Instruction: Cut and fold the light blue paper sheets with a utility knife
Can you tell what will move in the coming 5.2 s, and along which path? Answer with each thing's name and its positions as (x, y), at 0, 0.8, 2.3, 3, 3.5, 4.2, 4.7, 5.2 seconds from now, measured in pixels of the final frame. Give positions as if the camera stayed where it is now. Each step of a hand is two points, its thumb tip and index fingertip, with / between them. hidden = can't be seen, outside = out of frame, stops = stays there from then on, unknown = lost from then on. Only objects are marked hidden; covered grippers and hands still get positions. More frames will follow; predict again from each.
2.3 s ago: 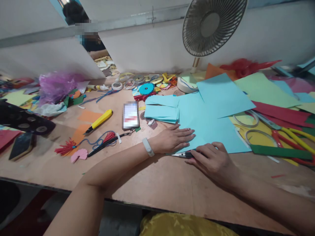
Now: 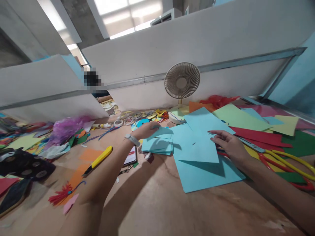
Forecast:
light blue paper piece: (198, 147) (198, 154) (187, 181) (183, 173) stops
left hand: (160, 129)/(162, 130) (190, 181)/(191, 142) outside/(188, 190) (177, 187)/(181, 171) (191, 221)/(188, 180) (192, 219)/(188, 180) unknown
right hand: (209, 138)/(209, 133) (206, 140)/(205, 135) (206, 194)/(190, 187) (189, 169)/(198, 174) stops

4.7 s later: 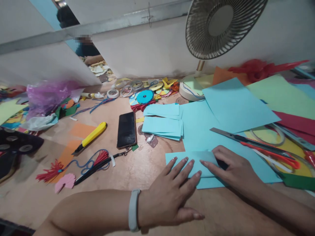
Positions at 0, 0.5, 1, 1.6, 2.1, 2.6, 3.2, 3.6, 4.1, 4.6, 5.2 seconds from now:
black utility knife: (240, 138) (240, 138) (240, 138) (240, 138) (240, 138) (240, 138) (240, 138) (240, 138) (238, 135) (240, 147) (235, 164)
light blue paper piece: (192, 164) (192, 164) (191, 163) (190, 165) (194, 165) (191, 165) (200, 169) (194, 165) (202, 162) (198, 162) (205, 165)
right hand: (205, 159)/(216, 166) (205, 159)/(215, 167) (206, 158)/(217, 166) (201, 206)/(196, 170) (212, 223)/(207, 168) outside/(185, 177) (225, 210)/(220, 167) (222, 211)/(214, 171) (243, 148)/(243, 138) (248, 152)/(243, 147) (250, 172)/(237, 165)

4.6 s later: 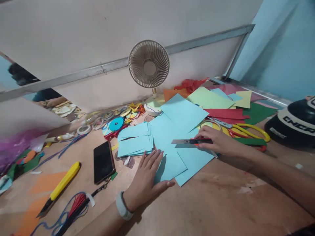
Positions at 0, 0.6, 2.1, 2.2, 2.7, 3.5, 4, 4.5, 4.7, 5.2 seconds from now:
black utility knife: (194, 142) (194, 156) (180, 154) (180, 154) (180, 157) (177, 160) (174, 163) (172, 166) (172, 166) (166, 169)
light blue paper piece: (168, 166) (172, 166) hidden (160, 161) (160, 161) (159, 161) (160, 161) (160, 162) (158, 164) (158, 164)
left hand: (172, 184)/(165, 153) (172, 185)/(177, 164) unknown
right hand: (197, 144)/(195, 141) (199, 158)/(194, 157) (185, 155)/(180, 152) (185, 155)/(179, 153) (186, 157)/(180, 155) (185, 161)/(178, 159) (182, 162)/(175, 160) (181, 164)/(174, 163) (181, 164)/(174, 163) (176, 166)/(172, 165)

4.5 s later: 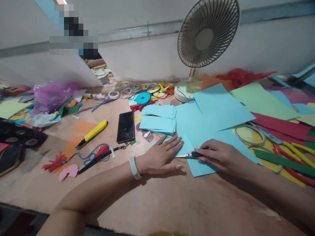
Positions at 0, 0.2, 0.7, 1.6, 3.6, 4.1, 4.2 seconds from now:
black utility knife: (194, 155) (194, 155) (189, 155) (182, 157) (240, 134) (247, 140) (247, 140)
light blue paper piece: (180, 146) (177, 147) (176, 148) (174, 148) (176, 148) (173, 153) (171, 157)
left hand: (182, 168)/(186, 143) (169, 151)/(179, 146) (163, 152)/(176, 147) (164, 152)/(176, 148) (159, 153)/(176, 149) (165, 153)/(176, 149) (161, 147)/(172, 140)
right hand: (202, 157)/(194, 153) (202, 157)/(194, 153) (196, 156)/(191, 154) (190, 159)/(184, 157) (237, 138)/(233, 135) (179, 144)/(179, 132) (181, 144)/(178, 130)

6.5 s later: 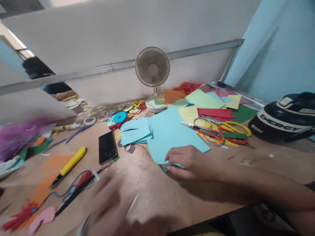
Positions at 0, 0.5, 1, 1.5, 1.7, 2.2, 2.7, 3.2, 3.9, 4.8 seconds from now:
large light blue paper sheet: (170, 147) (161, 162) (162, 159) (161, 160) (161, 160) (160, 160) (158, 159) (157, 158) (161, 159) (161, 160)
right hand: (168, 167)/(169, 169) (175, 171)/(173, 173) (173, 189)/(163, 165) (176, 195)/(164, 168) (175, 195)/(164, 167) (173, 193)/(165, 167) (176, 194)/(166, 165) (176, 192)/(166, 165) (177, 197)/(165, 168) (177, 195)/(165, 169)

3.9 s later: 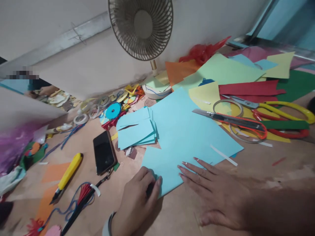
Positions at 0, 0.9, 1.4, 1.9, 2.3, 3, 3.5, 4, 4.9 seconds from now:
large light blue paper sheet: (170, 167) (171, 168) (173, 165) (176, 163) (176, 168) (171, 172) (168, 201) (175, 195) (179, 163)
left hand: (158, 179)/(154, 191) (156, 182)/(156, 183) (165, 191)/(181, 179) (169, 194)/(185, 181) (153, 206)/(167, 194) (137, 211)/(156, 202) (150, 213)/(133, 161) (168, 221)/(152, 160) (157, 192)/(177, 171)
right hand: (199, 223)/(178, 180) (199, 219)/(177, 182) (203, 215)/(185, 176) (207, 210)/(189, 175) (215, 200)/(200, 170) (190, 164)/(182, 148) (184, 172)/(173, 153) (188, 186)/(183, 150) (199, 150)/(187, 153)

